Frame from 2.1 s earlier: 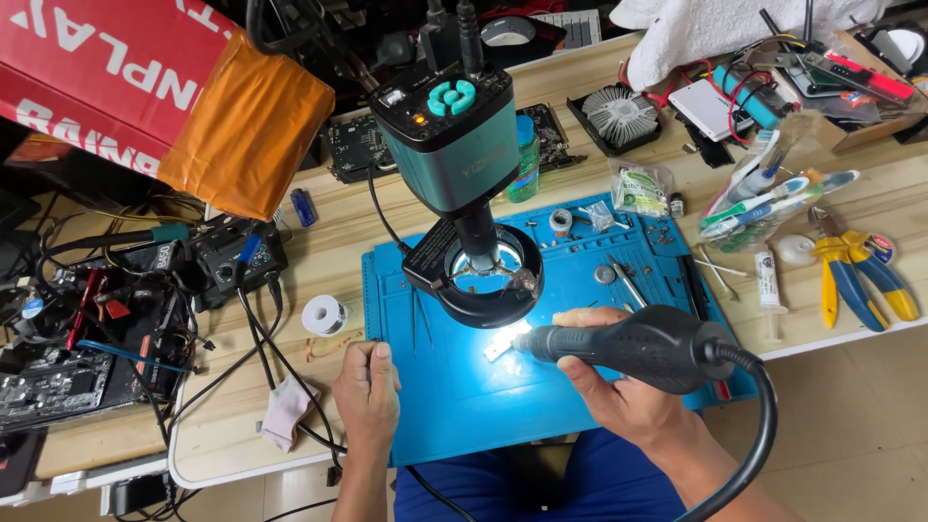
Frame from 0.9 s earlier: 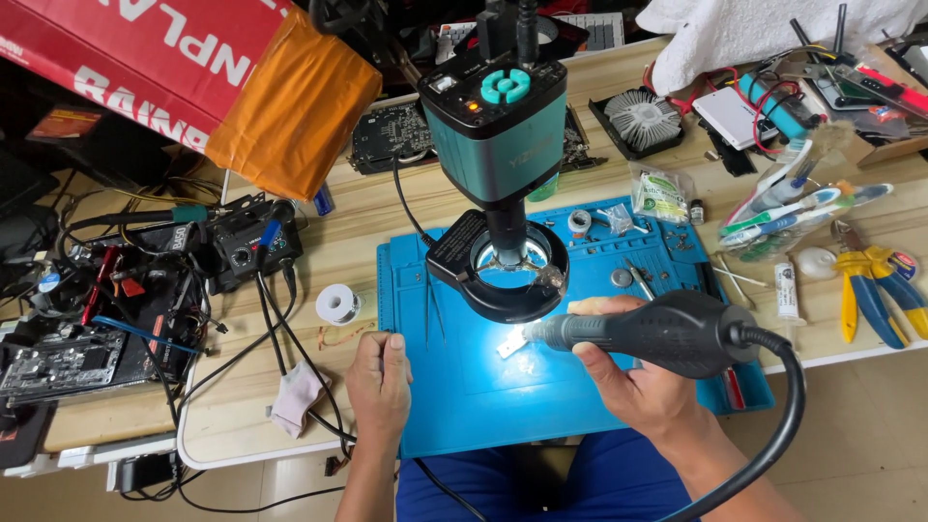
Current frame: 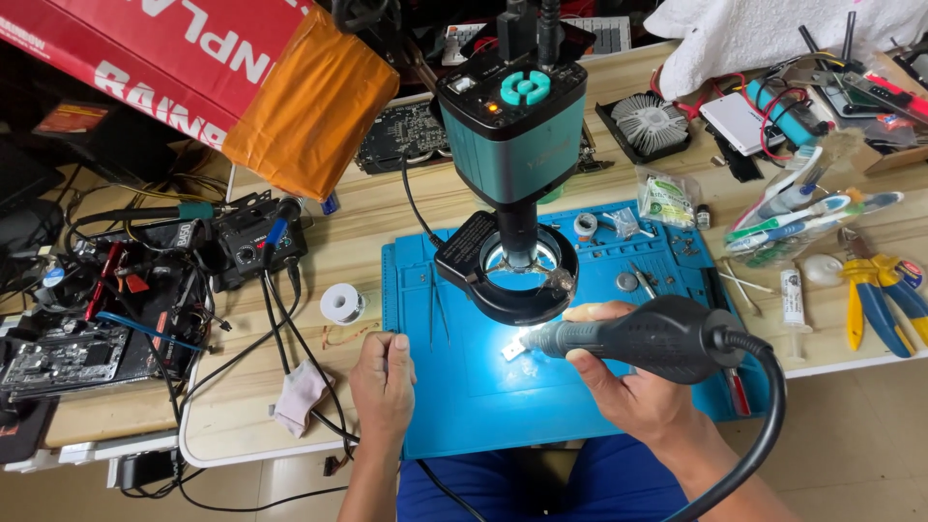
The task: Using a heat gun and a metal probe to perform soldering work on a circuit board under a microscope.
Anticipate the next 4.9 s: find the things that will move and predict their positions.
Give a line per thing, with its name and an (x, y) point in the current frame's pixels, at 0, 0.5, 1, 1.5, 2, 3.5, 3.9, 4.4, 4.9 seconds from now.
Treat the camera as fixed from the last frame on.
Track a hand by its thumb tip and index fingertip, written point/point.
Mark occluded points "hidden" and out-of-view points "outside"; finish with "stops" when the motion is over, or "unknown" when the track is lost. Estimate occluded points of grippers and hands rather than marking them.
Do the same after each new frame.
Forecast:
right hand: (575, 357)/(575, 323) (573, 360)/(574, 325) (586, 352)/(583, 324) (580, 356)/(577, 324) (586, 337)/(596, 306) (575, 360)/(584, 324) (566, 364)/(577, 325) (563, 360)/(572, 325) (575, 355)/(577, 324)

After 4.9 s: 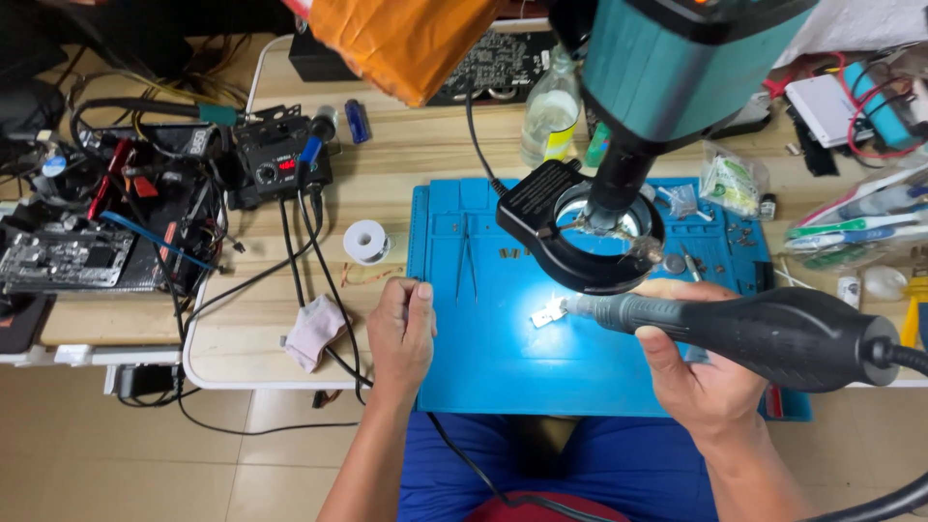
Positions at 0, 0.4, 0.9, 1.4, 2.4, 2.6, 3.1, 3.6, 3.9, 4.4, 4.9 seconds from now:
right hand: (641, 332)/(642, 299) (642, 337)/(644, 302) (633, 338)/(637, 303) (631, 342)/(630, 302) (637, 340)/(637, 306) (645, 335)/(650, 300) (642, 337)/(647, 301) (654, 344)/(656, 304) stops

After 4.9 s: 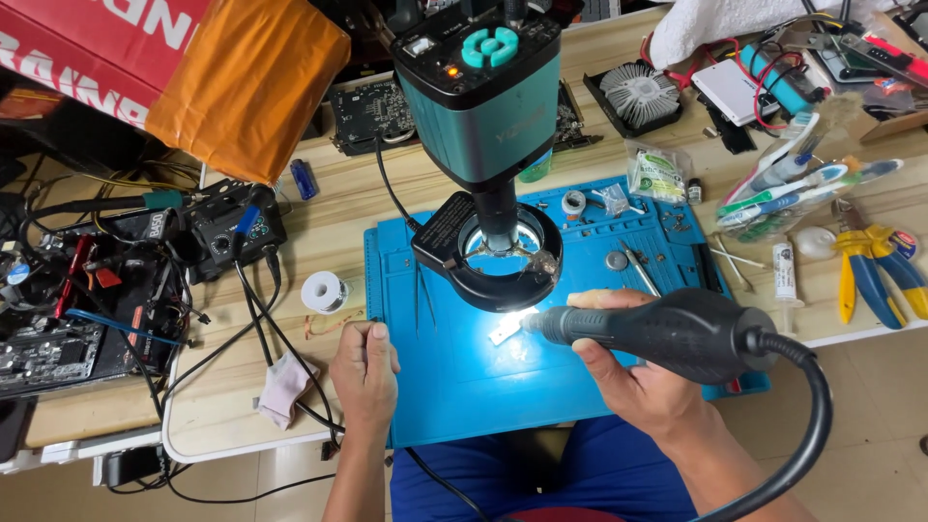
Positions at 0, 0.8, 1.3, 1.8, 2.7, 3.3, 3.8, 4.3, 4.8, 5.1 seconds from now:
right hand: (579, 347)/(581, 308) (555, 355)/(555, 319) (554, 342)/(570, 306) (537, 355)/(554, 308) (546, 355)/(561, 307) (570, 356)/(568, 312) (570, 368)/(571, 315) (568, 354)/(577, 302) (566, 358)/(567, 310) (569, 360)/(570, 309)

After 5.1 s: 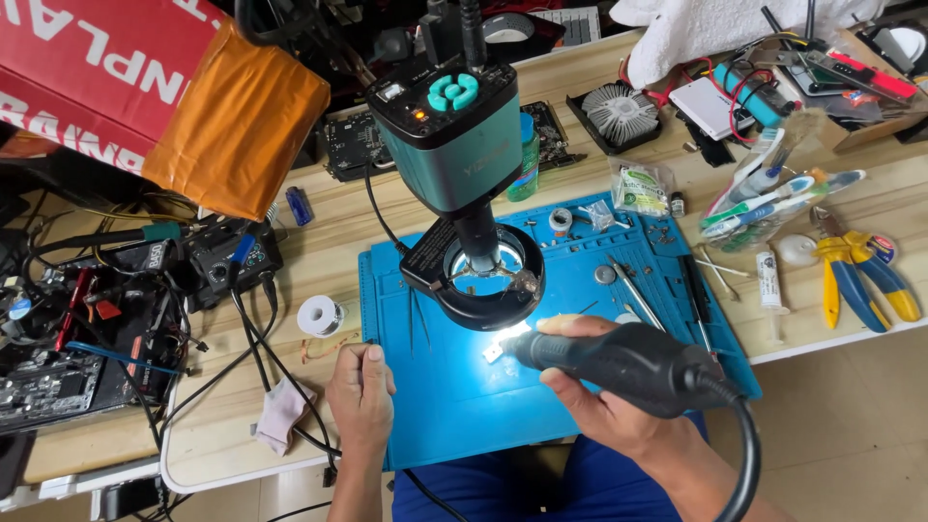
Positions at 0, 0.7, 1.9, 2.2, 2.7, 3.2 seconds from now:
left hand: (373, 349)/(383, 365) (372, 348)/(382, 364) (371, 348)/(382, 366) (372, 347)/(382, 365) (374, 346)/(382, 358) (347, 443)/(367, 465)
right hand: (550, 376)/(551, 326) (555, 376)/(555, 326) (552, 366)/(551, 322) (573, 363)/(578, 315) (600, 510)/(623, 473) (435, 515)/(412, 504)

